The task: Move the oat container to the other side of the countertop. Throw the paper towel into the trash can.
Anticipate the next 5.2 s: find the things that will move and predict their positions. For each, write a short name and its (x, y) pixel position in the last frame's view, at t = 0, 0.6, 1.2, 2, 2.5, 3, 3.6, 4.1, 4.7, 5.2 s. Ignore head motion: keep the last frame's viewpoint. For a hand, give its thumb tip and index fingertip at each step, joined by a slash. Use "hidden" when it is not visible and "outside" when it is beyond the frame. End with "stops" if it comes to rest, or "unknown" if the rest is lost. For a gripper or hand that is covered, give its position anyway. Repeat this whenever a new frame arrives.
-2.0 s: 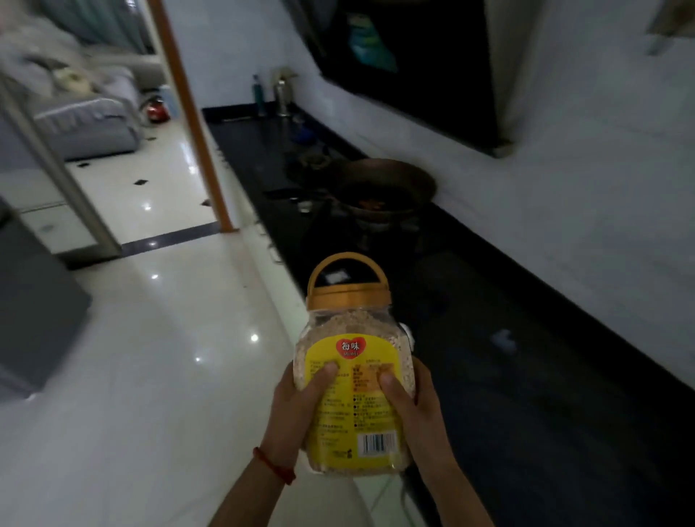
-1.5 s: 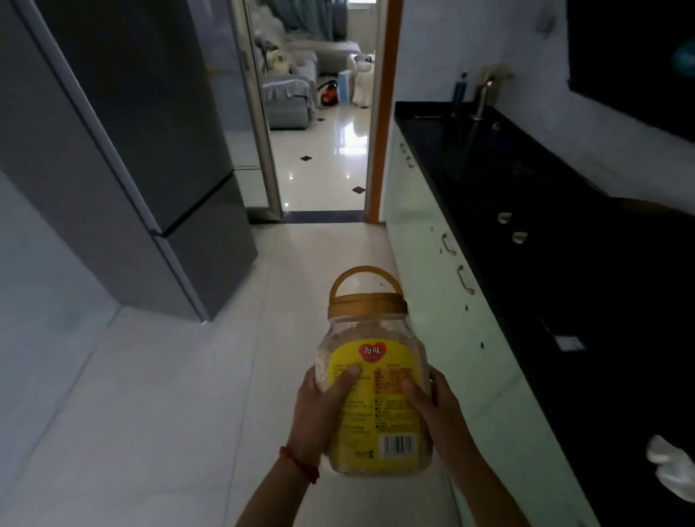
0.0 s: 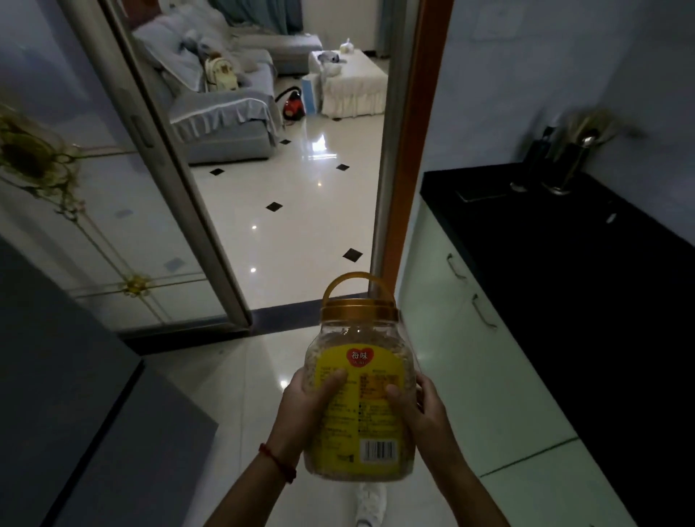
yellow-labeled oat container: (359, 391) (423, 258) (500, 231) (588, 248) (640, 244) (661, 241) (656, 252) stops
left hand: (349, 380)/(338, 358) (431, 210)/(420, 227) (507, 181)/(507, 196) (576, 218)/(595, 208) (631, 218)/(629, 206) (643, 220)/(642, 209) (584, 253)/(593, 258) (513, 360)/(517, 373) (426, 526)/(420, 519) outside
right hand: (384, 396)/(391, 366) (448, 227)/(450, 239) (509, 191)/(530, 217) (587, 226)/(637, 224) (637, 236)/(675, 232) (663, 233)/(684, 234) (617, 290)/(635, 300) (438, 388)/(442, 406) outside outside

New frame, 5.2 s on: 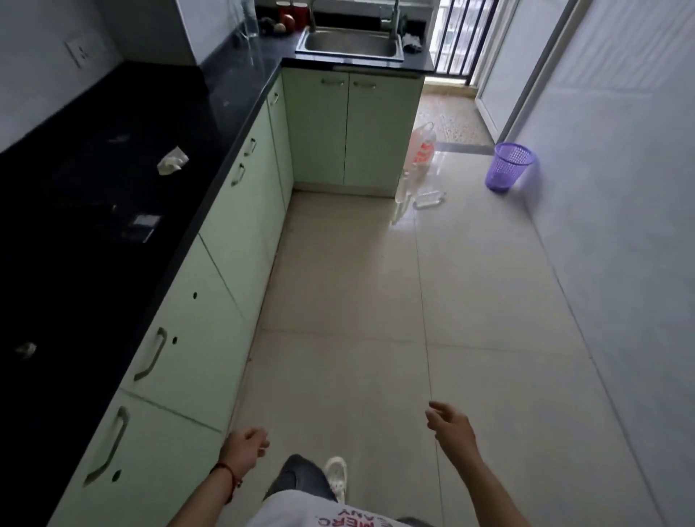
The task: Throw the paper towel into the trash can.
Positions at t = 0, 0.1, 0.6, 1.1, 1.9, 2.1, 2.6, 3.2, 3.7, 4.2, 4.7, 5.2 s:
crumpled white paper towel: (173, 161) (173, 161) (173, 161) (173, 161) (173, 161) (173, 161) (173, 180) (242, 152) (371, 155) (455, 204) (490, 198) (512, 202)
left hand: (265, 433)/(269, 442) (288, 379)/(290, 387) (316, 261)/(320, 268) (273, 241)/(279, 239) (214, 163)/(202, 170) (213, 174)/(202, 190) (207, 171)/(205, 189) (221, 144)/(216, 152) (303, 109)/(300, 114) (405, 116)/(403, 122) (444, 104)/(442, 110) (492, 81)/(488, 87)
right hand: (425, 413)/(425, 407) (431, 386)/(431, 383) (430, 265)/(430, 269) (352, 191)/(350, 194) (242, 122)/(237, 127) (201, 118)/(194, 123) (178, 156)/(164, 159) (232, 116)/(226, 113) (361, 113)/(360, 105) (460, 136)/(460, 138) (502, 118)/(503, 116) (530, 113)/(531, 112)

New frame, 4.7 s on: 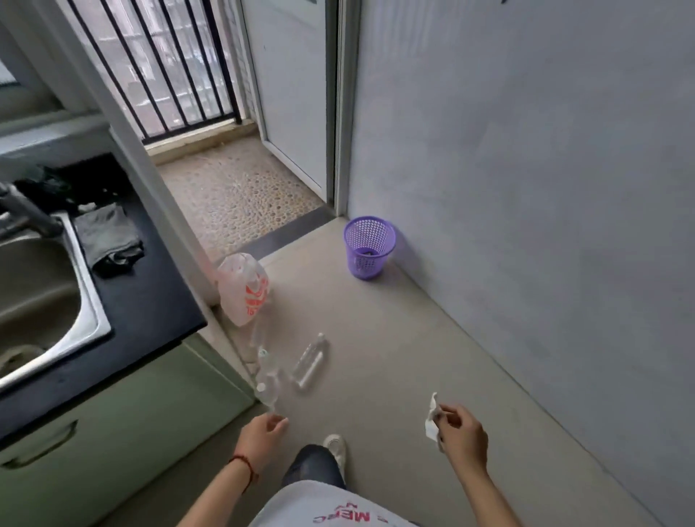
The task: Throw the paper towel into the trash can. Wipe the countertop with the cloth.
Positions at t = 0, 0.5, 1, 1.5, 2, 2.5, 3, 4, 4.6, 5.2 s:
crumpled white paper towel: (433, 420) (438, 359) (421, 281) (398, 252) (374, 255) (374, 255) hidden hidden hidden hidden
left hand: (287, 420)/(288, 423) (328, 256)/(326, 262) (327, 208)/(325, 215) (327, 169)/(325, 177) (341, 169)/(339, 177) (394, 183)/(390, 188) (482, 267)/(473, 271) outside outside unknown
right hand: (434, 413)/(434, 411) (434, 305)/(434, 303) (420, 200)/(419, 201) (394, 157)/(395, 162) (405, 176)/(409, 181) (459, 254)/(459, 263) (497, 377)/(495, 384) outside outside unknown

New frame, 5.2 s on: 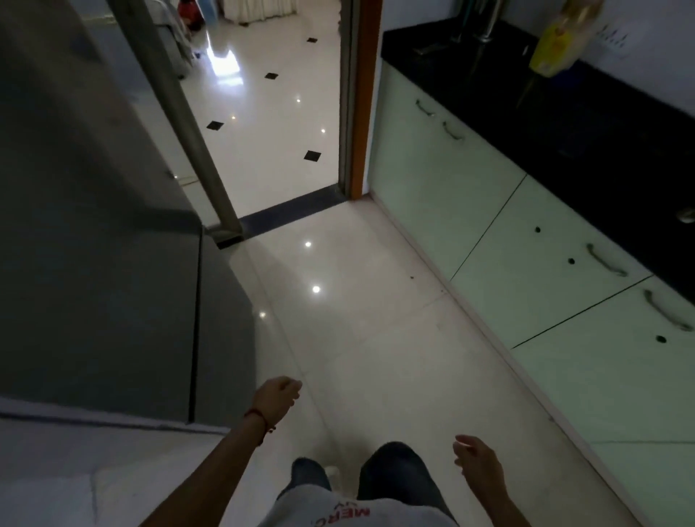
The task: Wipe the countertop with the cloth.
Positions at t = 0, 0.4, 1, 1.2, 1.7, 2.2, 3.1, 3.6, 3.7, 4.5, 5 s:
blue cloth: hidden hidden (562, 80) (562, 80) (562, 80) (562, 80) (545, 94) (529, 137) (522, 154) (392, 344) (516, 496)
left hand: (300, 382)/(301, 391) (333, 276)/(336, 280) (374, 179)/(372, 187) (413, 135)/(411, 143) (489, 104)/(489, 99) (500, 102)/(490, 111) (499, 104)/(490, 111) (489, 118)/(496, 109) (494, 118)/(499, 115) (470, 276)/(471, 282) (554, 350)/(549, 353)
right hand: (451, 446)/(450, 442) (454, 313)/(453, 313) (470, 196)/(469, 197) (487, 178)/(485, 179) (542, 120)/(541, 113) (571, 87)/(575, 94) (552, 88)/(563, 95) (533, 138)/(543, 145) (525, 157)/(534, 164) (396, 349)/(387, 366) (524, 510)/outside

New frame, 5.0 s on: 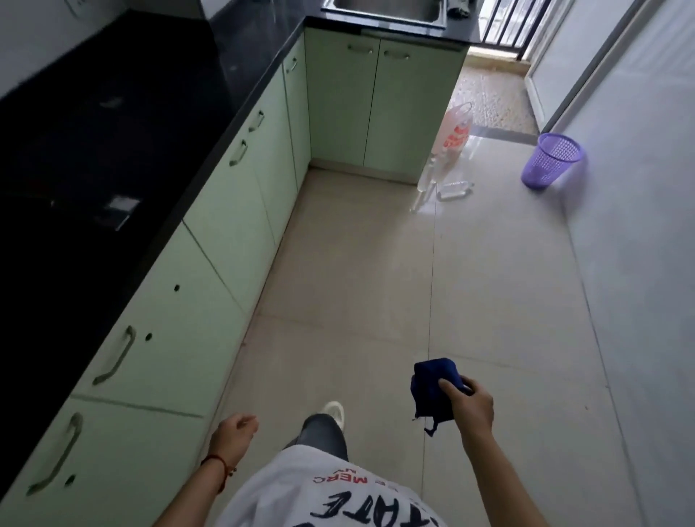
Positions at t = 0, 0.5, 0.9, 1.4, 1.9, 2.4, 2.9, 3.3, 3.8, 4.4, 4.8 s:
blue cloth: (434, 390) (440, 265) (424, 161) (382, 101) (332, 63) (249, 32) (234, 63) (226, 59) (210, 64) (126, 58) (96, 94)
left hand: (256, 424)/(257, 422) (326, 226)/(325, 228) (319, 187)/(316, 191) (305, 122)/(304, 126) (279, 74)/(276, 78) (245, 82)/(233, 84) (229, 80)/(219, 101) (228, 87)/(219, 104) (216, 90)/(209, 113) (173, 111)/(167, 137) (173, 115)/(171, 142)
right hand: (440, 382)/(451, 376) (443, 257)/(453, 258) (424, 156)/(430, 157) (382, 98)/(386, 98) (332, 60)/(333, 61) (253, 31)/(247, 31) (249, 73)/(235, 63) (238, 62)/(227, 61) (225, 73)/(210, 63) (140, 62)/(121, 50) (115, 101)/(95, 94)

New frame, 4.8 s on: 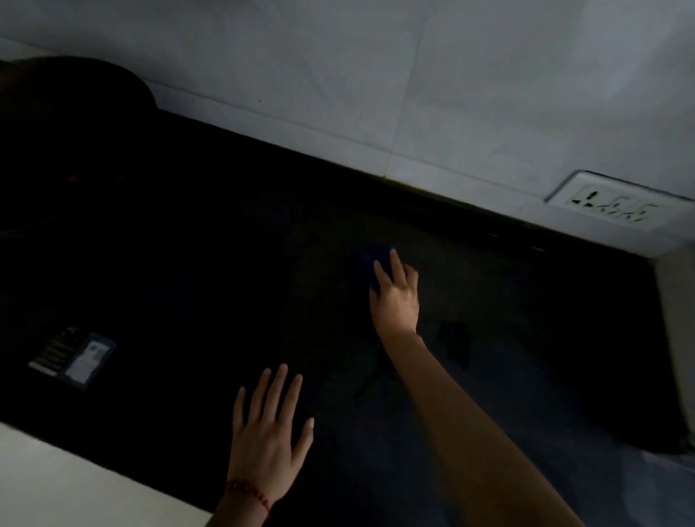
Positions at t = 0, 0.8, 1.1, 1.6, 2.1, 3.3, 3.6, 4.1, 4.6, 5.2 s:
blue cloth: (376, 264) (313, 272) (338, 261) (367, 298) (351, 370) outside outside outside outside outside
left hand: (309, 406)/(292, 388) (306, 407)/(294, 387) (307, 409)/(293, 382) (306, 408)/(291, 381) (280, 468)/(268, 448) outside outside outside outside outside
right hand: (373, 289)/(378, 262) (334, 308)/(322, 277) (350, 299)/(342, 268) (387, 335)/(376, 303) (361, 401)/(352, 368) outside outside outside outside outside

